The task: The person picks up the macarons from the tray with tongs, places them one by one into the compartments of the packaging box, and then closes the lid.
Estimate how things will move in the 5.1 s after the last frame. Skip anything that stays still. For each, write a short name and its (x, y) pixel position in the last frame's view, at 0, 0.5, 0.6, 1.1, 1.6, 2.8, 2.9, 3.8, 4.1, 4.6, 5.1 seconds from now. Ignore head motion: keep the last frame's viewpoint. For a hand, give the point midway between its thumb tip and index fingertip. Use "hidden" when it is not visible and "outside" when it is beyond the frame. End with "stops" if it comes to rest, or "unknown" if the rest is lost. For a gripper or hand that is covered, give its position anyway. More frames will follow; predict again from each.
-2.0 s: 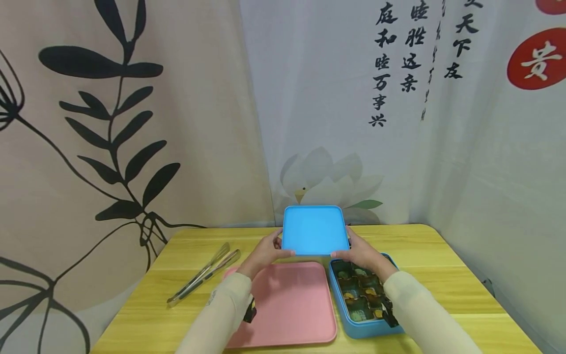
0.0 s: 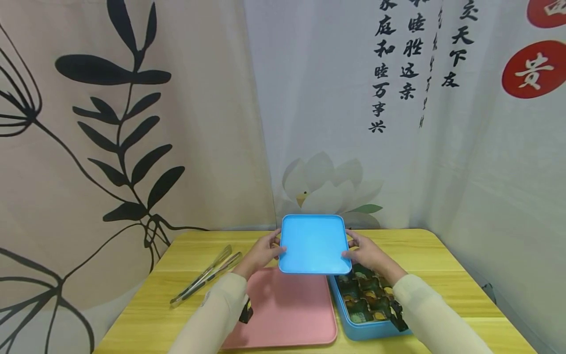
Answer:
blue square box lid: (314, 244) (317, 250) (317, 251) (318, 250) (318, 249) (316, 245) (316, 245) (318, 241) (318, 241) (316, 234) (319, 232)
right hand: (338, 241) (342, 240) (342, 240) (343, 240) (342, 240) (340, 236) (339, 236) (338, 234) (339, 233) (341, 229) (344, 226)

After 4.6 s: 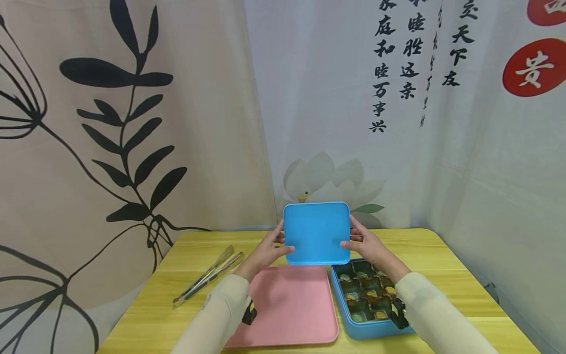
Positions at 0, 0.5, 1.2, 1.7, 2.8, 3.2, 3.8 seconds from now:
left hand: (283, 233) (286, 232) (289, 232) (293, 236) stops
right hand: (342, 228) (345, 226) (347, 226) (349, 230) (350, 235) stops

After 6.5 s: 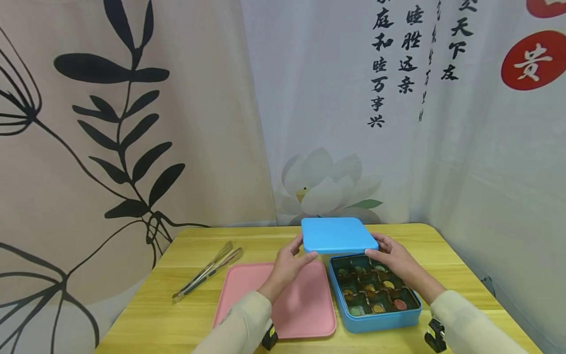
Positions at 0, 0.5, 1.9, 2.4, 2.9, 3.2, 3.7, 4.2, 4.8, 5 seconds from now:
blue square box lid: (338, 235) (347, 243) (370, 274) (373, 280) stops
blue compartment box of macarons: (371, 292) (371, 292) (371, 292) (371, 292) (371, 292) (371, 292) (382, 312) (381, 311) (382, 308) (384, 306)
left hand: (303, 241) (313, 252) (340, 290) (342, 297) (343, 298) (344, 299) (343, 300) (340, 296) (335, 276) (334, 270)
right hand: (363, 241) (373, 249) (403, 283) (405, 289) (405, 291) (405, 293) (404, 294) (405, 292) (400, 281) (389, 268)

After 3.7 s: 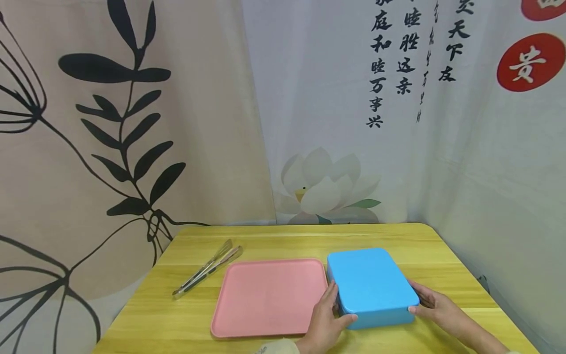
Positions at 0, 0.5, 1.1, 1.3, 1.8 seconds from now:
left hand: (341, 298) (337, 294) (333, 274) stops
right hand: (401, 292) (401, 291) (397, 279) (386, 266) (382, 266)

